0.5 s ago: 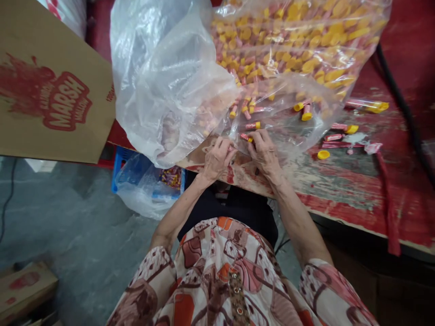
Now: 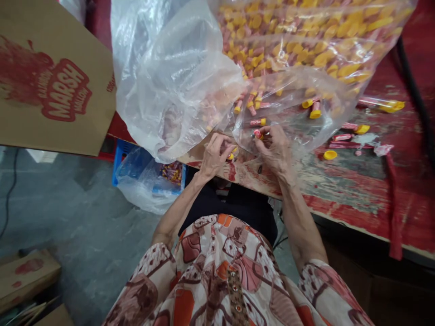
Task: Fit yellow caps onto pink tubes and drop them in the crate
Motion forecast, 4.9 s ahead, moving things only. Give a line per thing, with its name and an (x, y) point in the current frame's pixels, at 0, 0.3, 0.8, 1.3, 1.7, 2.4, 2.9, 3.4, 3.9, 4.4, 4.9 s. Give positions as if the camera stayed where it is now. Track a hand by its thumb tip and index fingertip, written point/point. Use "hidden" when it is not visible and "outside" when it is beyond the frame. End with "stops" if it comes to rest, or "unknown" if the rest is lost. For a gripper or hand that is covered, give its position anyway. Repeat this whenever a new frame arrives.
pair of pink tubes with yellow caps: (231, 154) (228, 152) (221, 146) (226, 144) (225, 150) (215, 151) (184, 174) hidden hidden hidden hidden
pink tube with yellow cap: (260, 135) (250, 134) (236, 135) (244, 135) (244, 134) (245, 133) (248, 133) (250, 133) (246, 133) (240, 137) (244, 133)
left hand: (235, 141)/(228, 143) (230, 140)/(225, 143) (216, 134)/(216, 138) (229, 141)/(228, 139) (230, 139)/(224, 141) (213, 143)/(211, 144) (181, 162)/(182, 166) (169, 170)/(168, 168) (199, 150)/(205, 146) (178, 104)/(174, 97) unknown
right hand: (255, 137)/(254, 136) (243, 133)/(245, 135) (235, 141)/(232, 137) (241, 137)/(239, 137) (242, 137)/(239, 135) (243, 139)/(240, 137) (247, 139)/(247, 138) (247, 140)/(250, 139) (242, 141)/(246, 141) (238, 141)/(235, 140) (240, 137)/(238, 135)

